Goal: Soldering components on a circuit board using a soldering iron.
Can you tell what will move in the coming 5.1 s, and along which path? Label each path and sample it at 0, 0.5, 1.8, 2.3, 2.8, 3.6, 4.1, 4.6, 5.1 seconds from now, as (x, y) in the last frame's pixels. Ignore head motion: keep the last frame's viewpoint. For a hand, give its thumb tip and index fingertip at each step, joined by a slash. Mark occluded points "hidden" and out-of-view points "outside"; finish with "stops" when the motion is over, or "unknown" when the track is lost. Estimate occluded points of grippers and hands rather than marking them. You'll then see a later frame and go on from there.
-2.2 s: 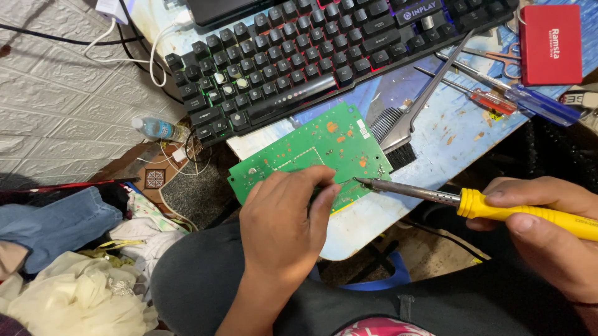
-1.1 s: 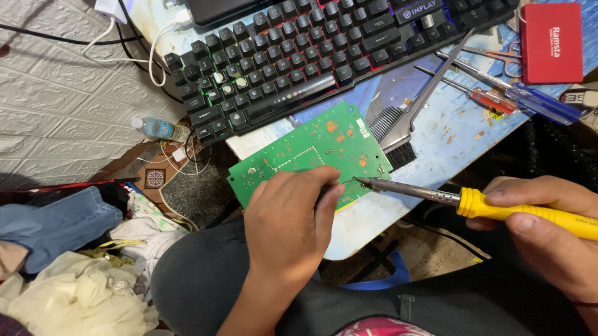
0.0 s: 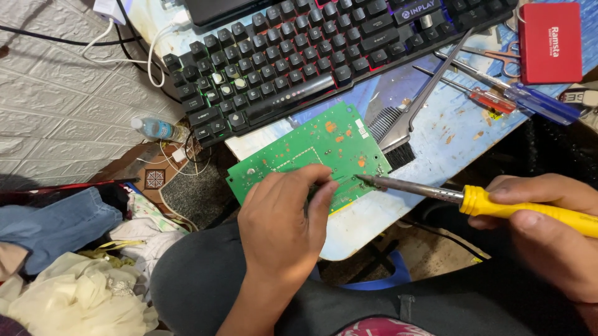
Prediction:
yellow-handled soldering iron: (476, 201) (472, 202) (478, 200) (587, 217) (537, 194) (480, 224) stops
thin solder wire: (339, 178) (340, 178) (340, 180) (344, 180) (343, 181) (351, 188) stops
left hand: (331, 183)/(328, 179) (332, 183)/(328, 179) (332, 186)/(328, 178) (336, 187)/(331, 179) (334, 188)/(330, 182) (343, 196)/(339, 182) stops
right hand: (524, 219)/(497, 196) (519, 222)/(493, 198) (527, 221)/(500, 196) (567, 208)/(574, 204) (579, 238)/(563, 198) (526, 249)/(499, 221) stops

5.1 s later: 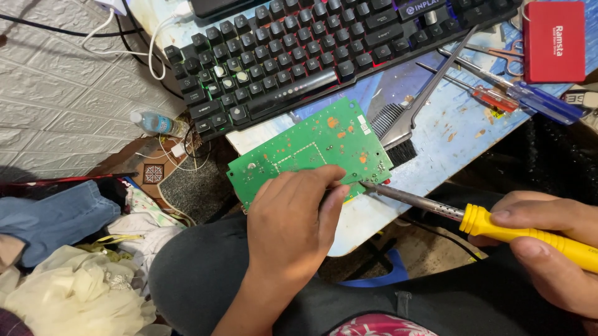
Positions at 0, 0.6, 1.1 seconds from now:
yellow-handled soldering iron: (476, 220) (476, 220) (470, 236)
right hand: (523, 245)/(495, 217) (525, 245)/(499, 217) (509, 272)/(487, 232)

